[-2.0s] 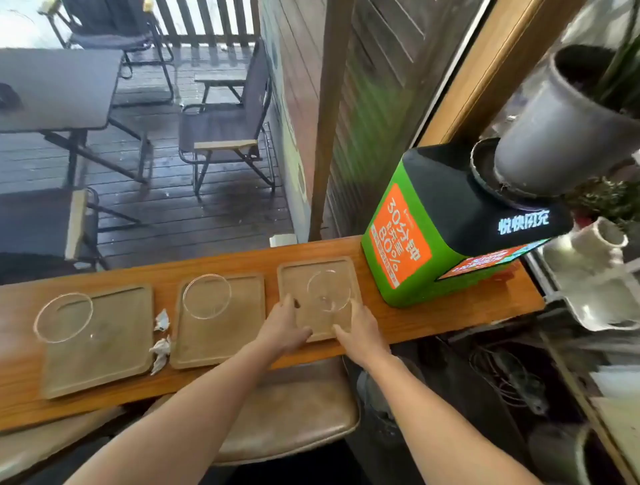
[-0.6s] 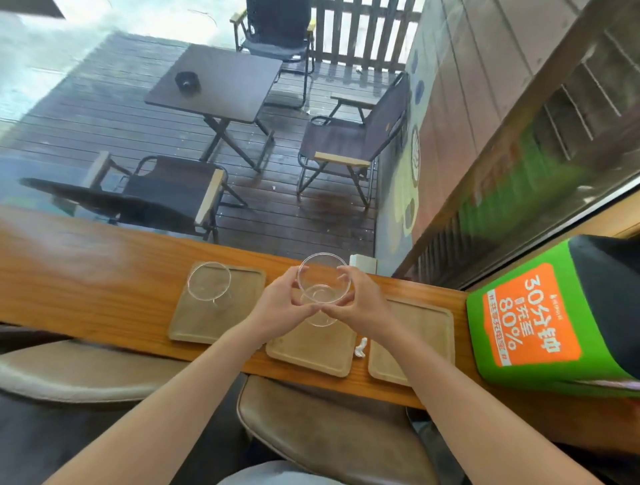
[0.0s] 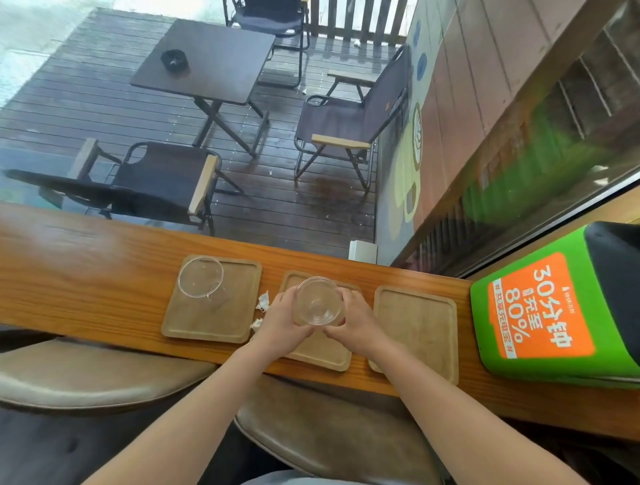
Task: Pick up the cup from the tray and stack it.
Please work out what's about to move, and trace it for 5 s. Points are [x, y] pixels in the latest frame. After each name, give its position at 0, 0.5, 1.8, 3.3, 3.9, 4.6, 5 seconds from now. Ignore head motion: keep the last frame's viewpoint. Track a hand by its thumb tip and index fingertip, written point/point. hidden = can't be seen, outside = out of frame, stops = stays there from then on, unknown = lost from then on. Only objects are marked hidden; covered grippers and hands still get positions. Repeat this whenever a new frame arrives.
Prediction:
clear plastic cup: [203, 280] [203, 280] [203, 280] [333, 282] [320, 295] [317, 302] [317, 300]
left hand: [318, 325]/[308, 286] [315, 323]/[297, 288] [181, 311]/[172, 302] [324, 310]/[319, 274] [318, 315]/[311, 278] [312, 325]/[309, 289] [324, 323]/[320, 286]
right hand: [317, 327]/[327, 289] [319, 333]/[326, 290] [224, 302]/[235, 280] [325, 304]/[349, 285] [315, 314]/[333, 294] [314, 329]/[332, 295] [312, 326]/[328, 298]

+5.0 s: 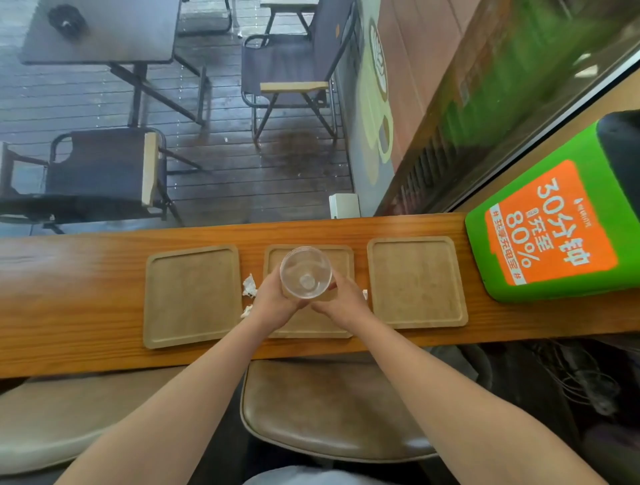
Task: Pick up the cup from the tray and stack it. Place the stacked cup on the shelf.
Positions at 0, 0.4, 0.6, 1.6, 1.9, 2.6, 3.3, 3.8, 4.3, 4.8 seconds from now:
clear plastic cup: [306, 273] [312, 269] [321, 261] outside outside outside outside outside outside outside
left hand: [319, 296]/[306, 258] [315, 293]/[300, 263] [330, 290]/[311, 254] outside outside outside outside outside outside outside
right hand: [307, 302]/[318, 267] [302, 297]/[316, 260] [308, 297]/[317, 263] outside outside outside outside outside outside outside

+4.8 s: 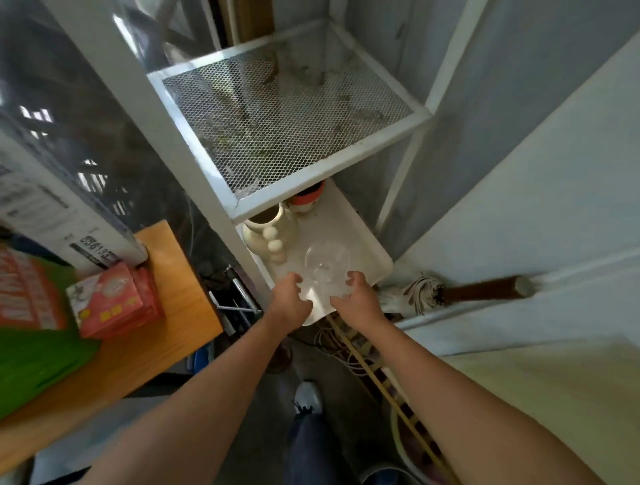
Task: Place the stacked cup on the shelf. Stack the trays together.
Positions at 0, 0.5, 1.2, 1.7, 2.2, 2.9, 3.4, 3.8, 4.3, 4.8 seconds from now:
left hand: [309, 303]/[300, 282] [168, 429]/[163, 413] outside outside outside outside outside outside outside outside
right hand: [330, 298]/[345, 277] [212, 404]/[230, 399] outside outside outside outside outside outside outside outside

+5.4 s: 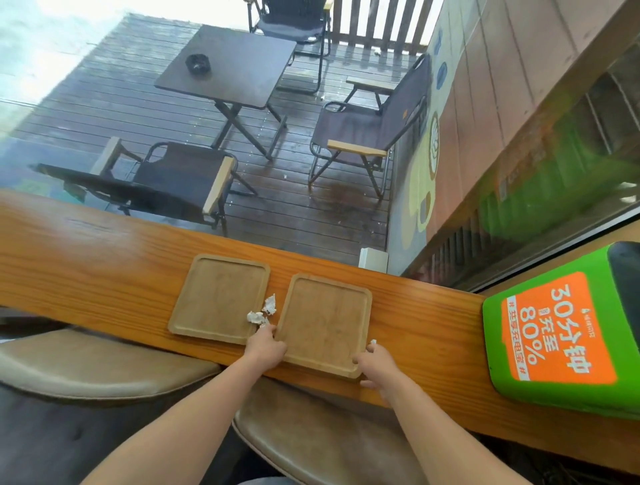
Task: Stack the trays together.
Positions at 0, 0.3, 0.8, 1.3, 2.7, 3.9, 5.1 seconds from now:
square wooden tray: [220, 298] [220, 298] [220, 298] [224, 300] [223, 250] [328, 337] [326, 324]
left hand: [284, 343]/[277, 327] [270, 329]/[269, 321] [185, 299]/[186, 292] [196, 293]/[182, 290] [183, 223]/[183, 219] [298, 306]/[288, 311] [297, 300]/[287, 298]
right hand: [355, 357]/[366, 346] [347, 326]/[358, 311] [254, 292]/[271, 284] [254, 296]/[272, 288] [268, 254]/[271, 256] [368, 320]/[371, 327] [361, 316]/[376, 313]

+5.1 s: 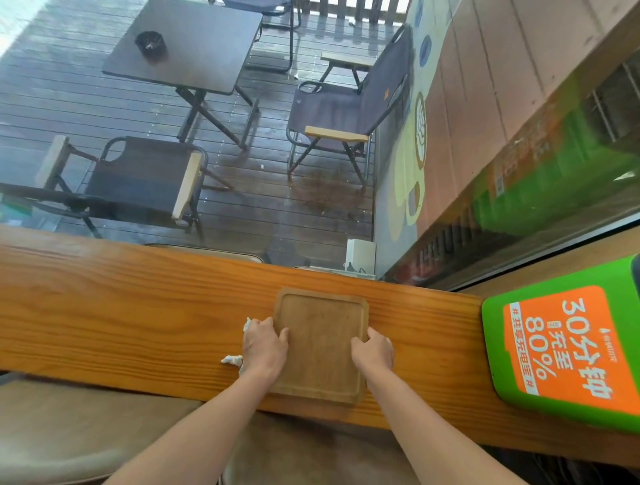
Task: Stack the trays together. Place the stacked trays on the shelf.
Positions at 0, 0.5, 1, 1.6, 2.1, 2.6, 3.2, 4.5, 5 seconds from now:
square wooden tray: [319, 345] [318, 346] [320, 345] [330, 348] outside outside outside outside outside
left hand: [285, 323]/[274, 321] [292, 325]/[275, 329] [294, 314]/[278, 321] [289, 307]/[278, 303] [320, 425]/[299, 404] outside outside outside outside
right hand: [357, 334]/[372, 327] [345, 337]/[369, 340] [346, 328]/[359, 340] [370, 322]/[378, 322] outside outside outside outside outside

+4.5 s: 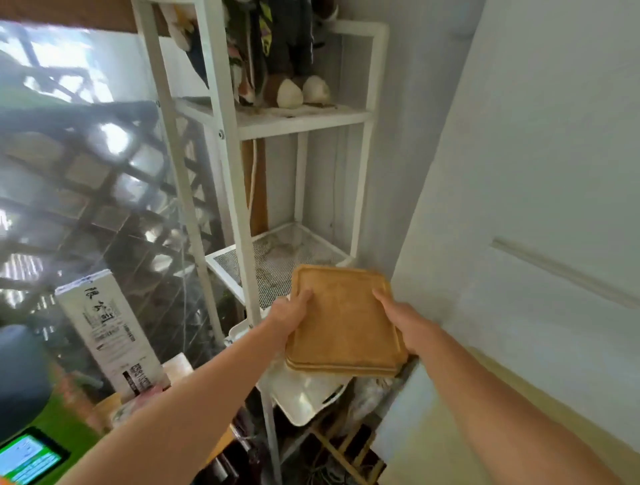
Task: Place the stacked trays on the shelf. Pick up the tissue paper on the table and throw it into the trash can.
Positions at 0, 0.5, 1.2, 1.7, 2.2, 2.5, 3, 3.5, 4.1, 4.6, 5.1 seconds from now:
square wooden tray: [344, 318] [310, 260] [291, 254] [291, 256] [292, 256] [292, 256] [292, 256] hidden hidden hidden hidden
left hand: [312, 286]/[297, 304] [270, 249]/[271, 269] [253, 259]/[251, 267] [255, 264]/[251, 270] [282, 278]/[276, 284] [305, 356]/[297, 354] outside unknown
right hand: [371, 285]/[373, 309] [317, 229]/[316, 248] [296, 234]/[303, 240] [298, 236]/[306, 241] [321, 260]/[328, 252] [316, 351]/[328, 361] outside outside outside outside outside

